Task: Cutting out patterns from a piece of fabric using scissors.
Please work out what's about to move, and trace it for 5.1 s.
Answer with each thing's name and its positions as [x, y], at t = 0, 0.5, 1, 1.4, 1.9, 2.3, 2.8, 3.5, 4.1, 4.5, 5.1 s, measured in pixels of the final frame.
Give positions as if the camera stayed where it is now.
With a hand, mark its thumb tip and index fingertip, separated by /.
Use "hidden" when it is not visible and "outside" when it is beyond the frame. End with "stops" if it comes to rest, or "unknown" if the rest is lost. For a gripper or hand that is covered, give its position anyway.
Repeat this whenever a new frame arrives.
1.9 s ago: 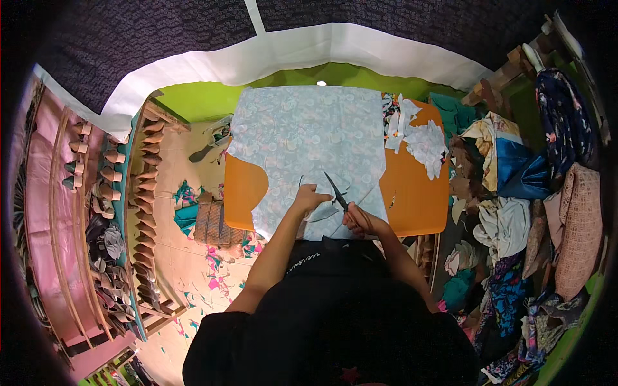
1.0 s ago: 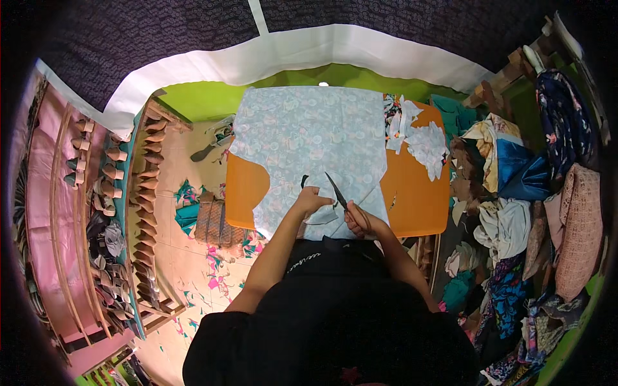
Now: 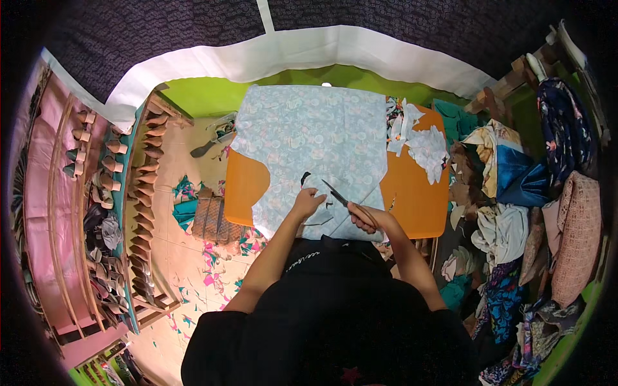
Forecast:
large dark metal scissors: [346, 203] [345, 202] [345, 201] [347, 203] [339, 199] [338, 197] [335, 196] [333, 198] [332, 197] [326, 200] [339, 189]
left hand: [326, 196]/[314, 202] [327, 198]/[319, 197] [325, 199]/[316, 202] [314, 192]/[308, 189] [311, 193]/[306, 182] [311, 194]/[306, 180] [311, 200]/[307, 180] [311, 205]/[309, 184] [303, 196]/[293, 191] [299, 187]/[306, 192] [312, 167]/[311, 173]
right hand: [349, 202]/[355, 221] [347, 201]/[352, 220] [347, 201]/[356, 220] [351, 205]/[358, 221] [341, 197]/[351, 215] [340, 196]/[354, 212] [337, 196]/[353, 211] [334, 197]/[352, 213] [334, 195]/[347, 214] [334, 195]/[336, 220] [344, 188]/[335, 210]

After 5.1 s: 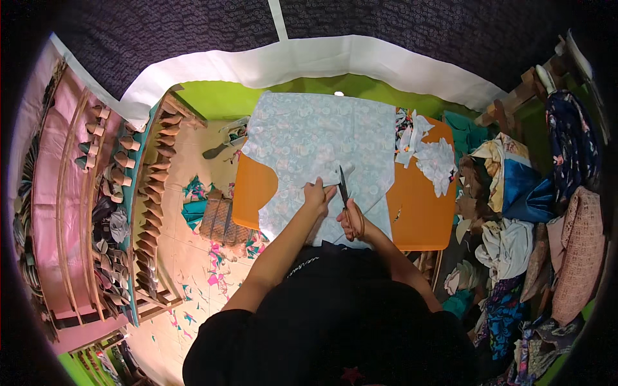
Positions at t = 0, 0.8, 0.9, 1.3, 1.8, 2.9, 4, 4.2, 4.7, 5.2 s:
large dark metal scissors: [346, 198] [340, 200] [340, 200] [341, 201] [341, 200] [359, 194] [370, 220] [371, 221] [376, 184] [384, 157]
small pale floral fabric piece: hidden hidden hidden hidden hidden [313, 184] [326, 181] [327, 177] [337, 166] [346, 189]
left hand: [321, 175]/[320, 180] [328, 186]/[315, 184] [329, 186]/[315, 184] [327, 186]/[312, 183] [326, 186]/[310, 183] [324, 194]/[305, 182] [319, 173]/[314, 175] [322, 169]/[323, 170] [333, 179]/[341, 169] [315, 167]/[329, 173]
right hand: [351, 197]/[341, 218] [344, 196]/[340, 220] [345, 197]/[341, 220] [348, 197]/[343, 220] [346, 197]/[345, 219] [358, 200]/[353, 213] [367, 233]/[378, 234] [364, 236]/[374, 235] [348, 190]/[359, 193] [369, 182]/[383, 175]

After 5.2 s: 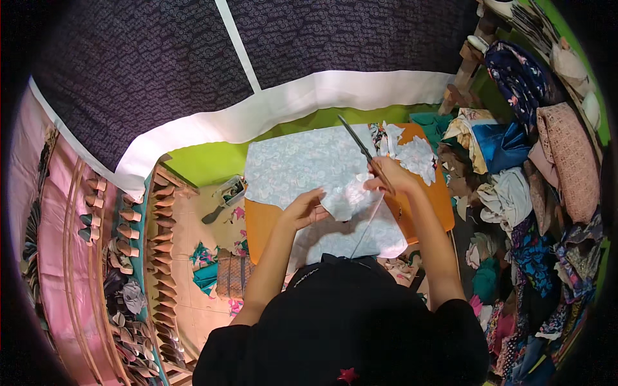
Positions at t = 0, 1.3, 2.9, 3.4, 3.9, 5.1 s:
large dark metal scissors: [370, 159] [356, 196] [359, 203] stops
small pale floral fabric piece: [348, 198] [337, 175] [335, 176] stops
left hand: [316, 187]/[329, 191] [342, 188]/[330, 183] [344, 179]/[330, 195] [345, 182]/[334, 195] [346, 184]/[336, 191] [345, 189]/[339, 191]
right hand: [365, 184]/[374, 175] [364, 196]/[347, 212] [363, 207]/[359, 219] [359, 217]/[363, 219] [360, 210]/[363, 219] [363, 212]/[366, 218]

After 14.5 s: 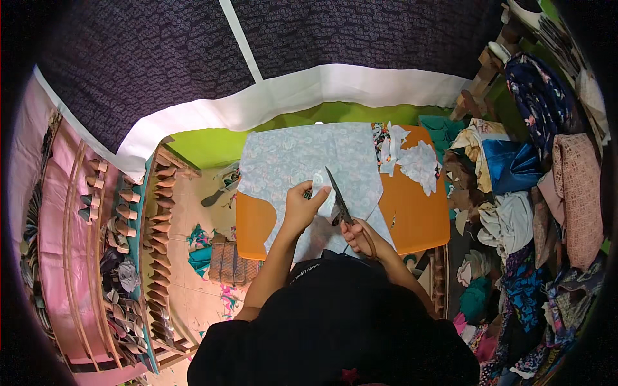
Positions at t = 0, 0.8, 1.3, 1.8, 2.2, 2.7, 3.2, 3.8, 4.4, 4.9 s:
small pale floral fabric piece: [323, 189] [324, 191] [323, 192] [319, 187] [320, 189] [325, 193] [322, 197] [317, 207] [315, 211] [319, 206]
left hand: [328, 188]/[325, 196] [328, 190]/[323, 199] [328, 190]/[324, 196] [327, 188]/[325, 192] [328, 185]/[327, 180] [330, 194]/[332, 189] [326, 199]/[327, 195] [326, 204]/[325, 203] [326, 205]/[322, 209] [326, 195]/[333, 197]
right hand: [348, 219]/[347, 230] [358, 225]/[348, 231] [350, 224]/[354, 231] [348, 224]/[340, 230] [358, 225]/[336, 237] [364, 227]/[337, 236] [371, 229]/[337, 236] [344, 236]/[344, 237] [345, 233]/[345, 237] [343, 228]/[339, 235]

